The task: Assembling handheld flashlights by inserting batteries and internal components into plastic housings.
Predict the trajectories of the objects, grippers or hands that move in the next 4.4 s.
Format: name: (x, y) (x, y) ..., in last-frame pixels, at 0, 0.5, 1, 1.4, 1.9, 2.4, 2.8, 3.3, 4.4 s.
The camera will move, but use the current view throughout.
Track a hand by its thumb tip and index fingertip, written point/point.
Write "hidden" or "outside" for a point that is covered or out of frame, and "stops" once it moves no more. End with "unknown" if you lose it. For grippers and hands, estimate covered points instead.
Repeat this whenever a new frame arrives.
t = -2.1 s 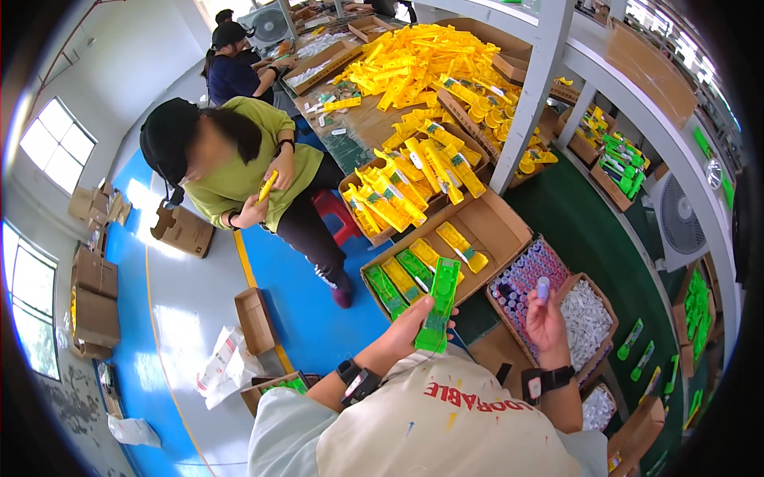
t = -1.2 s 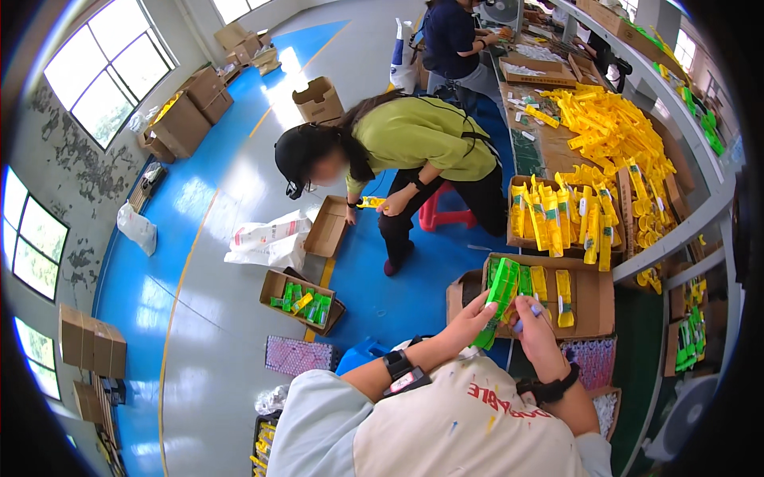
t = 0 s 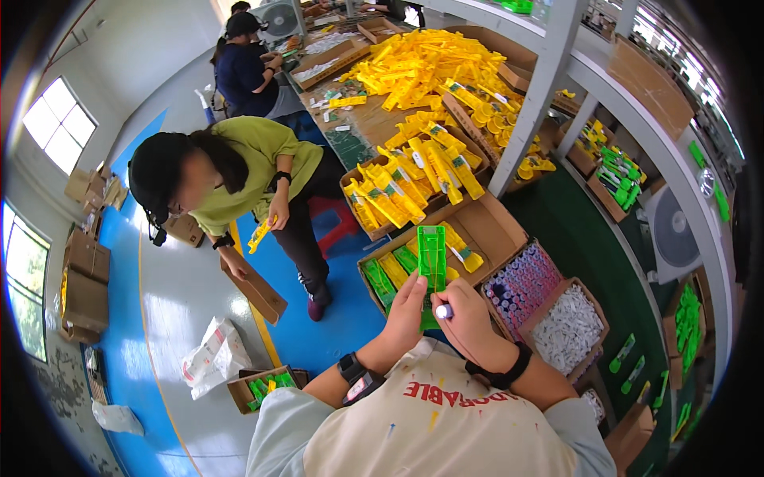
green flashlight housing: (431, 273) (458, 272) (465, 274) (474, 283) (482, 291) (484, 301) (506, 323) (507, 324) (526, 321)
lavender cylindrical battery: (444, 311) (474, 311) (472, 356) (491, 313) (494, 295) (492, 298) (513, 318) (517, 318) (535, 318)
left hand: (421, 279)/(435, 268) (459, 285)/(463, 268) (468, 286)/(471, 270) (475, 300)/(478, 275) (477, 314)/(483, 287) (480, 323)/(488, 301) (496, 336)/(505, 318) (496, 338)/(499, 323) (522, 333)/(537, 311)
right hand: (436, 306)/(443, 299) (461, 308)/(471, 302) (472, 361)/(468, 353) (488, 319)/(487, 309) (491, 293)/(498, 296) (491, 296)/(498, 293) (517, 322)/(519, 315) (559, 337)/(560, 333) (565, 319)/(568, 312)

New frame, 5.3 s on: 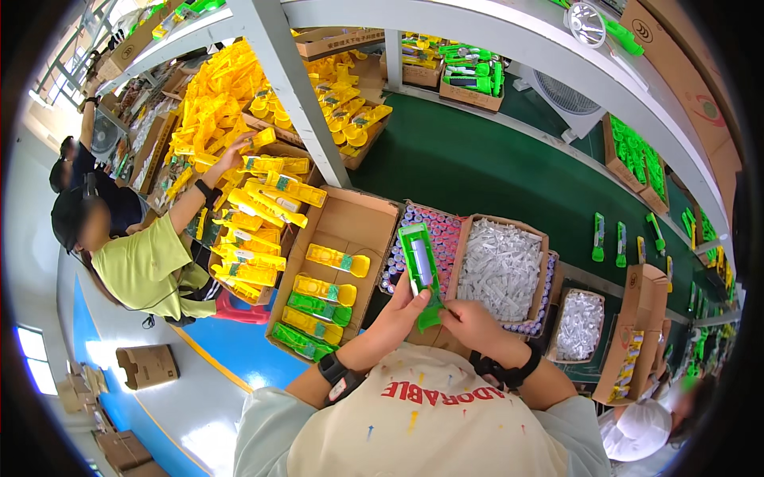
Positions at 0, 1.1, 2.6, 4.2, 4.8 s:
green flashlight housing: (420, 273) (562, 218) stops
lavender cylindrical battery: (421, 262) (563, 213) stops
yellow flashlight housing: (338, 260) (341, 259) (388, 291) (393, 286) (394, 288)
lavender cylindrical battery: hidden hidden (417, 285) (404, 280) (398, 279)
left hand: (421, 290)/(419, 266) (348, 270)/(349, 260) (390, 304)/(388, 278) (401, 304)/(394, 275) (404, 304)/(395, 275)
right hand: (441, 317)/(445, 320) (525, 225)/(525, 220) (393, 284)/(393, 282) (402, 279)/(410, 271) (396, 272)/(406, 267)

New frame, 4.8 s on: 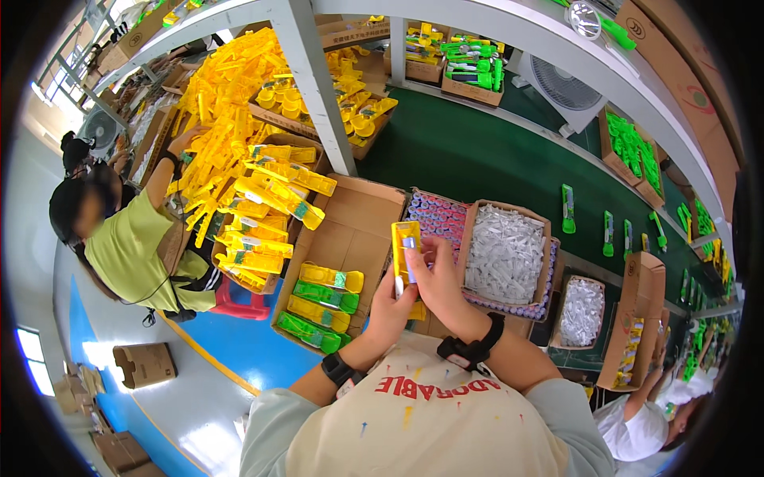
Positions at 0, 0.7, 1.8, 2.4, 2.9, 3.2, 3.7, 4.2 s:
yellow flashlight housing: (407, 268) (417, 267) (412, 262) (425, 265) (426, 268) (431, 271) (442, 279) (445, 286)
lavender cylindrical battery: (411, 260) (418, 257) (414, 252) (431, 255) (432, 259) (437, 263) (448, 272) (452, 277)
small white plastic piece: hidden hidden (453, 321) (447, 378) (462, 305) (490, 252) (461, 245) (450, 246)
left hand: (417, 285)/(407, 257) (416, 288)/(417, 265) (409, 281)/(410, 260) (424, 289)/(425, 260) (425, 292)/(426, 262) (429, 295)/(428, 262) (435, 302)/(438, 269) (437, 305)/(442, 277)
right hand: (410, 253)/(418, 249) (442, 262)/(440, 255) (463, 327)/(459, 329) (456, 369)/(450, 369) (464, 314)/(453, 309) (503, 252)/(497, 244) (477, 251)/(471, 249) (461, 246)/(463, 245)

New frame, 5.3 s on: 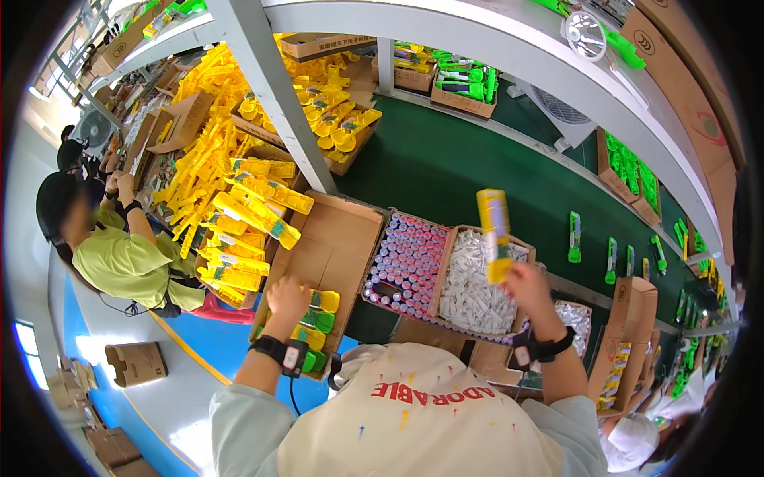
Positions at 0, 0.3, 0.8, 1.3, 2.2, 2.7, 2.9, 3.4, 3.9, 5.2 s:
yellow flashlight housing: (494, 234) (555, 224) (550, 241) stops
lavender cylindrical battery: (495, 219) (557, 218) (552, 236) stops
yellow flashlight housing: (313, 298) (321, 293) (330, 282) (323, 298) (355, 304) (371, 293) (367, 293) (354, 291) (357, 294) (383, 304)
lavender cylindrical battery: hidden hidden hidden hidden (409, 283) (412, 280) (410, 282) (378, 324) (403, 288) (392, 290)
left hand: (308, 285)/(294, 284) (321, 287)/(301, 281) (333, 278)/(322, 276) (315, 293)/(335, 287) (354, 303)/(369, 284) (384, 307)/(377, 279) (377, 301)/(376, 278) (362, 289)/(370, 273) (370, 300)/(371, 280) (393, 318)/(389, 289)
right hand: (507, 271)/(501, 277) (556, 249)/(553, 252) (558, 251)/(560, 252) (399, 301)/(398, 299) (389, 278)/(382, 271) (385, 277)/(392, 275) (387, 282)/(392, 283) (375, 318)/(379, 310) (387, 303)/(389, 292) (386, 283)/(395, 275)

